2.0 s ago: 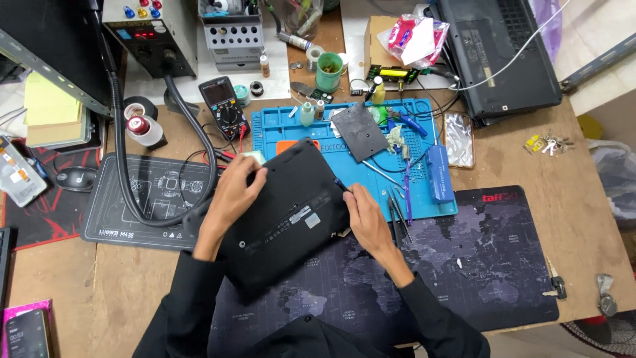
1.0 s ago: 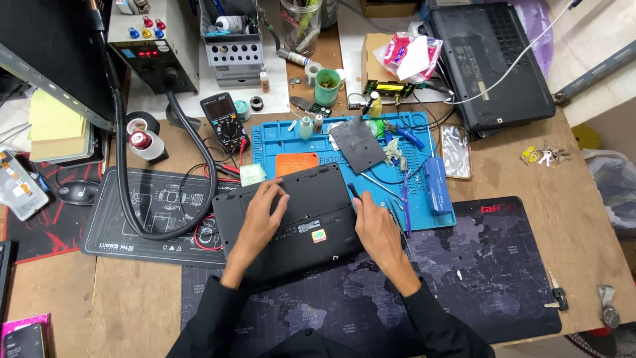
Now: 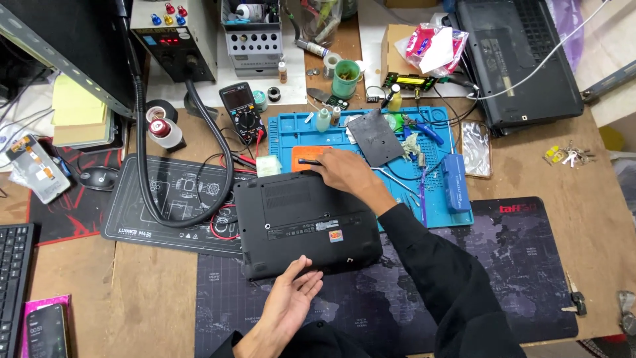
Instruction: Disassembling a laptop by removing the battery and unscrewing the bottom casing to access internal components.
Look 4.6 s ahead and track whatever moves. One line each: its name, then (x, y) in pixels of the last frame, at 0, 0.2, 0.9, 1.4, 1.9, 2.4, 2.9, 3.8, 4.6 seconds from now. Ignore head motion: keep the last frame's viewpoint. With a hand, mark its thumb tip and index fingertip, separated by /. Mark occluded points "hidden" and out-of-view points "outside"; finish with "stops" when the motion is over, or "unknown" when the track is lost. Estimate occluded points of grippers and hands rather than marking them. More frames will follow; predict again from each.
black laptop with hologram sticker: (307, 222) (308, 222) (323, 222) (324, 226) (312, 230) stops
black screwdriver with blue cap: (317, 163) (323, 167) (353, 177) (370, 188) (360, 217) (355, 220) (355, 211) (375, 195) (374, 202)
left hand: (302, 258)/(308, 261) (302, 256)/(305, 259) (305, 265)/(310, 272) (286, 251)/(290, 259) (268, 211)/(271, 215) (282, 210)/(283, 215) (280, 215)/(282, 214) (317, 219)/(313, 218) (324, 225)/(319, 223)
right hand: (313, 167)/(327, 171) (312, 177)/(333, 171) (333, 170)/(355, 175) (356, 190)/(381, 196) (352, 217)/(362, 227) (346, 222)/(362, 234) (343, 216)/(362, 217) (383, 192)/(388, 180) (384, 195)/(391, 185)

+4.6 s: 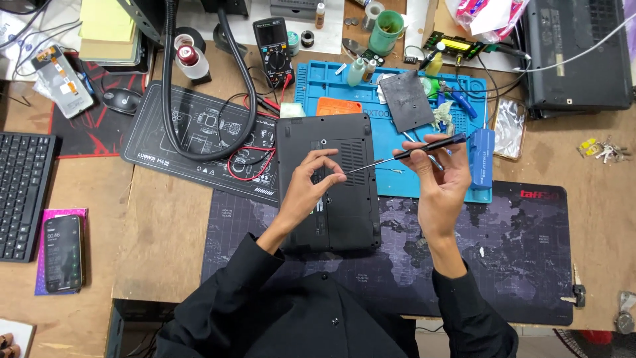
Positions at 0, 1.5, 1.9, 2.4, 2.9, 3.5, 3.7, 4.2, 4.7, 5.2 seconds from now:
black screwdriver with blue cap: (405, 155) (393, 114) (389, 111) (389, 109) (386, 106) (373, 125) (376, 124) (377, 124) (376, 124) (389, 118)
left hand: (346, 176)/(341, 174) (369, 159)/(365, 120) (370, 159)/(366, 120) (371, 157)/(366, 122) (370, 153)/(367, 123) (330, 117)/(334, 111) (317, 95)/(320, 93) (322, 86)/(326, 84) (321, 87)/(322, 87) (318, 108)/(320, 106)
right hand: (419, 148)/(427, 140) (383, 120)/(408, 102) (394, 108)/(405, 92) (391, 106)/(401, 90) (380, 111)/(396, 95) (375, 131)/(373, 118) (379, 127)/(376, 117) (379, 129)/(376, 117) (380, 130)/(377, 118) (392, 126)/(386, 118)

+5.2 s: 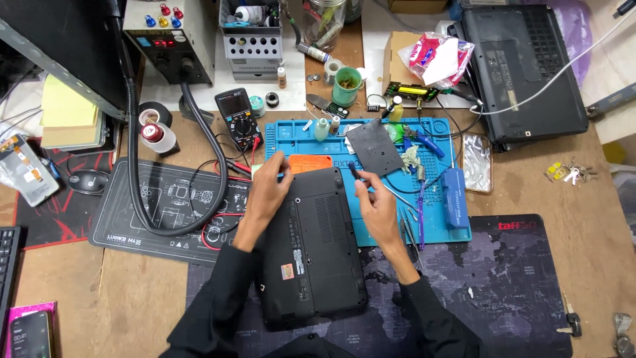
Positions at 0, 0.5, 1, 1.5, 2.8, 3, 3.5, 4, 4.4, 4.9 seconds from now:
black laptop with hologram sticker: (310, 247) (307, 247) (310, 257) (317, 265) (343, 286) (349, 288) (362, 293) (365, 287) (364, 290) (362, 294)
black screwdriver with blue cap: (357, 176) (349, 173) (322, 165) (312, 172) (322, 191) (325, 190) (353, 184) (365, 185) (385, 191) (366, 204)
left hand: (286, 171)/(288, 171) (271, 181)/(267, 176) (271, 206)/(269, 196) (274, 221)/(274, 214) (302, 263)/(285, 253) (303, 268)/(290, 262) (313, 265)/(302, 279) (307, 249)/(312, 259) (310, 263)/(308, 254) (293, 254)/(296, 250)
right hand: (360, 184)/(354, 175) (352, 172)/(355, 163) (332, 163)/(337, 157) (318, 165)/(322, 157) (332, 180)/(335, 174) (335, 180)/(339, 174) (370, 175)/(375, 170) (383, 177)/(387, 172) (403, 183)/(410, 176) (356, 204)/(349, 195)

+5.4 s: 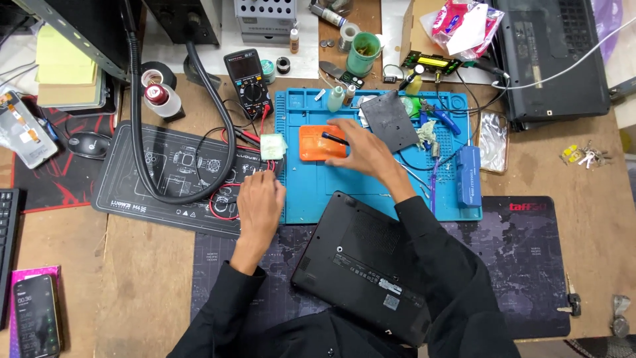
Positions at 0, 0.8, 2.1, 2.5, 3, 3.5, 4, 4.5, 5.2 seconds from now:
black laptop with hologram sticker: (372, 267) (372, 267) (377, 271) (379, 270) (377, 273) (400, 218) (371, 172) (349, 158) (354, 161)
black screwdriver with blue cap: (341, 141) (362, 124) (456, 257) (456, 286) (453, 285) (511, 235) (493, 161) (483, 154) (481, 159)
orange rectangular magnetizer block: (322, 143) (330, 127) (347, 177) stops
left hand: (275, 181)/(274, 180) (245, 172)/(248, 173) (325, 246)/(317, 223) (329, 249)/(316, 223) (324, 249)/(313, 225) (315, 193)/(310, 170) (302, 168)/(301, 158) (270, 147)/(271, 147) (274, 149)/(270, 155)
right hand: (328, 165)/(327, 122) (349, 119)/(347, 126) (436, 266)/(458, 249) (437, 283)/(457, 274) (432, 286)/(456, 273) (475, 228)/(498, 209) (446, 154)/(452, 116) (425, 149)/(439, 92) (431, 158)/(454, 100)

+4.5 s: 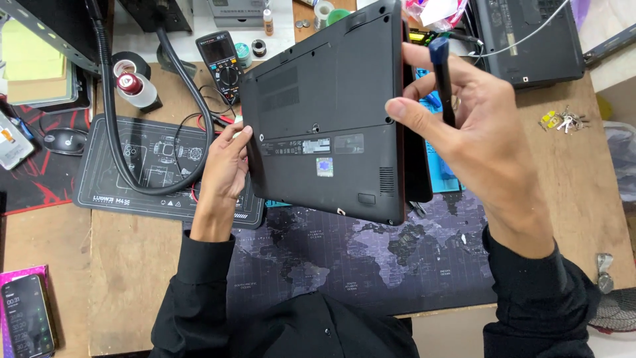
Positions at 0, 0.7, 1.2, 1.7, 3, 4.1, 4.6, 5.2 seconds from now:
black laptop with hologram sticker: (323, 124) (327, 127) (348, 123) (320, 177) (337, 208) stops
black screwdriver with blue cap: (447, 104) (448, 113) (475, 106) (422, 151) (415, 196) (416, 173) (375, 125) (347, 101)
red multimeter lead: (197, 189) (197, 189) (197, 189) (197, 189) (197, 189) (196, 154) (234, 176) (221, 182)
left hand: (249, 128)/(251, 128) (253, 129)/(250, 135) (271, 132)/(269, 122) (255, 160)/(246, 159) (276, 198)/(268, 191) (202, 144)/(205, 141) (256, 139)/(258, 134) (283, 99)/(282, 99)
right hand: (391, 104)/(403, 47) (400, 116)/(420, 57) (426, 112)/(432, 87) (395, 158)/(398, 149) (399, 195)/(405, 189) (414, 174)/(402, 169) (374, 125)/(377, 117) (359, 102)/(361, 98)

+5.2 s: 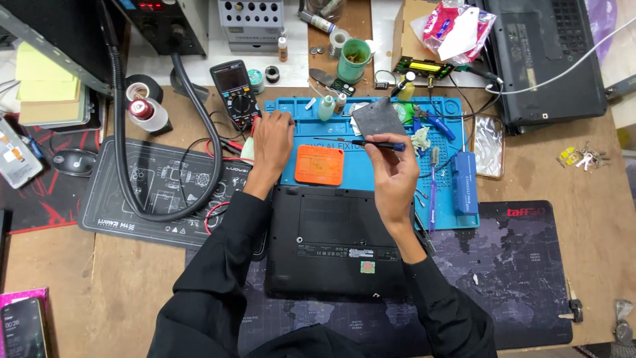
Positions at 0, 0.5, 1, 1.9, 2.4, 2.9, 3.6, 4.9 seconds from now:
black screwdriver with blue cap: (358, 142) (365, 150) (373, 166) (394, 209) (459, 214) (474, 211) (456, 197) (458, 210)
left hand: (291, 126)/(290, 126) (292, 123)/(290, 124) (292, 146)/(289, 145) (325, 209)/(324, 205) (380, 212)/(380, 208) (401, 220)/(402, 191) stops
right hand: (370, 144)/(373, 140) (376, 152)/(379, 148) (390, 168)/(399, 160) (415, 210)/(425, 203) (480, 215)/(494, 209) (479, 215)/(517, 214) (452, 196)/(486, 189) (453, 206)/(486, 208)

